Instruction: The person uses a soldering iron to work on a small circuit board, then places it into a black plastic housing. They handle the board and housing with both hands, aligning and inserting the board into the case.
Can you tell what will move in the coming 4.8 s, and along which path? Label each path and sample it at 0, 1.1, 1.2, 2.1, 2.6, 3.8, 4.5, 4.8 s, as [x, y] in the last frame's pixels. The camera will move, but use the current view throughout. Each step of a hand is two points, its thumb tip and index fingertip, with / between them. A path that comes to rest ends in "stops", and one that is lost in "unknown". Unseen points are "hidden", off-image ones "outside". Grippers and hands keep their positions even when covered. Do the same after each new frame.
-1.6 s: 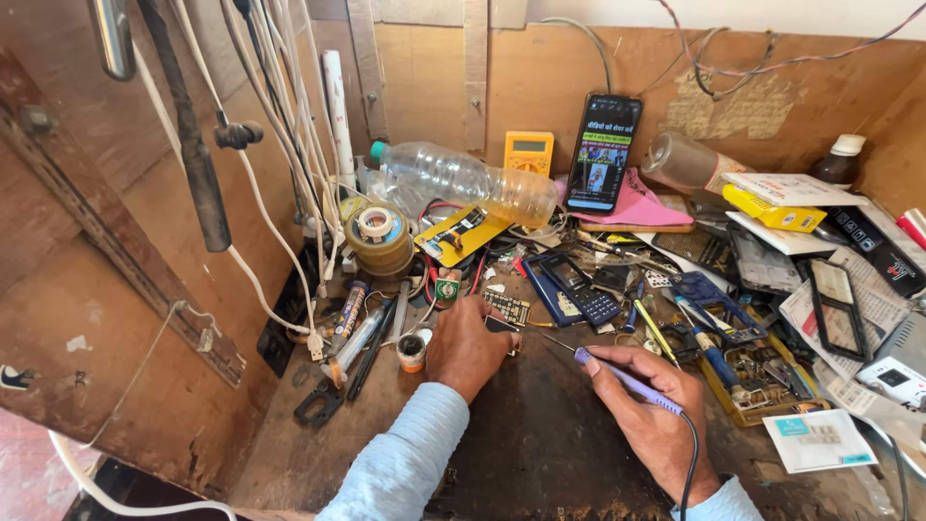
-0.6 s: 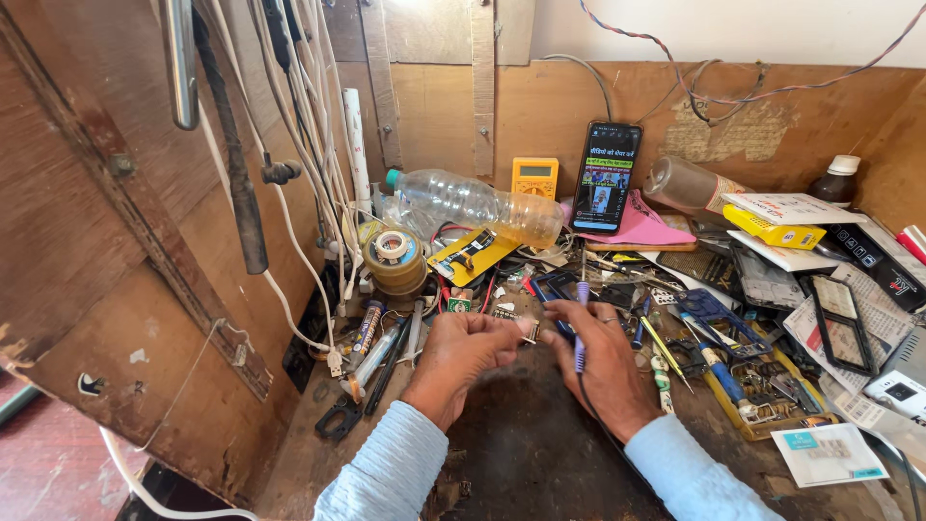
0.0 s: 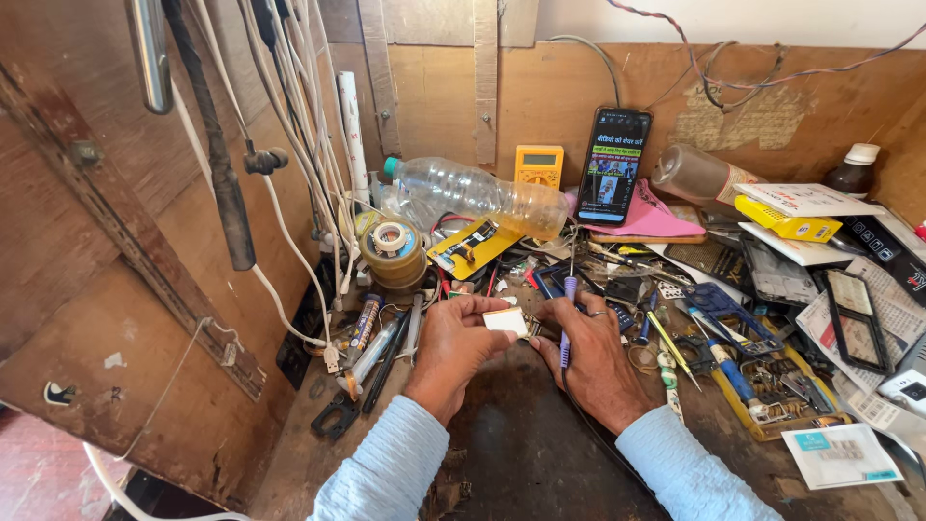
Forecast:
purple soldering iron: [567, 316] [629, 320] [633, 319] [638, 318] [649, 319] [667, 325] [687, 353] [698, 361]
small phone circuit board: [527, 324] [552, 334] [554, 335] [560, 332] [568, 333] [581, 339] [591, 352] [593, 356]
small white-backed LCD screen: [505, 321] [542, 315] [544, 315] [551, 315] [559, 313] [572, 318] [588, 336] [590, 337]
left hand: [512, 335]/[506, 308] [541, 320]/[530, 301] [543, 322]/[533, 302] [554, 316]/[546, 304] [566, 325]/[563, 306] [577, 330]/[569, 311] [595, 339]/[589, 331] [596, 344]/[575, 322]
right hand: [533, 343]/[541, 313] [591, 328]/[601, 314] [593, 324]/[604, 312] [601, 324]/[611, 313] [611, 327]/[621, 314] [629, 331]/[640, 319] [646, 360]/[657, 347] [655, 366]/[667, 352]

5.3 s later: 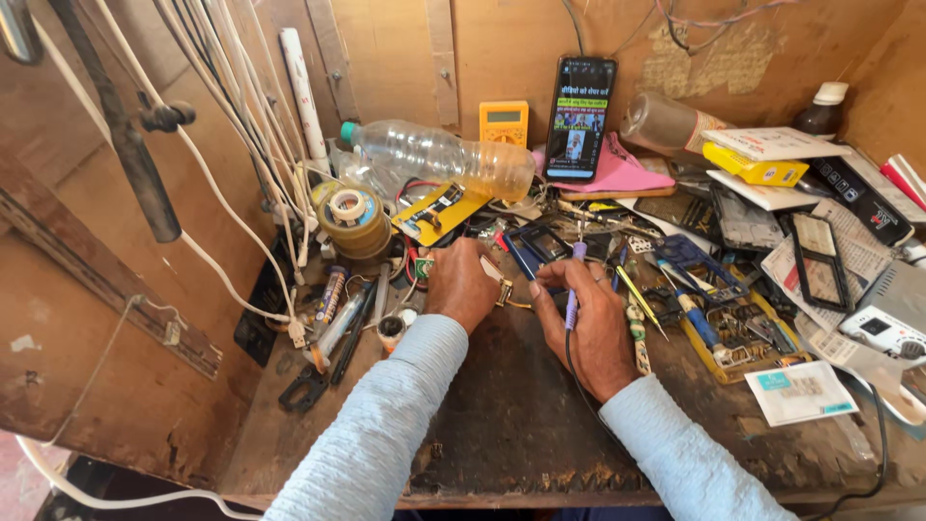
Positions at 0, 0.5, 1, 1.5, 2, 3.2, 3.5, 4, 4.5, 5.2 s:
purple soldering iron: [574, 279] [579, 277] [579, 277] [580, 279] [580, 280] [548, 286] [543, 288] [537, 298] [556, 289] [593, 311]
right hand: [536, 290]/[546, 277] [539, 286]/[549, 273] [538, 286]/[548, 274] [540, 289]/[551, 276] [538, 288]/[549, 274] [529, 297]/[525, 286] [530, 305]/[516, 289] [532, 312]/[522, 300] [533, 296]/[525, 283] [569, 304]/[563, 291]

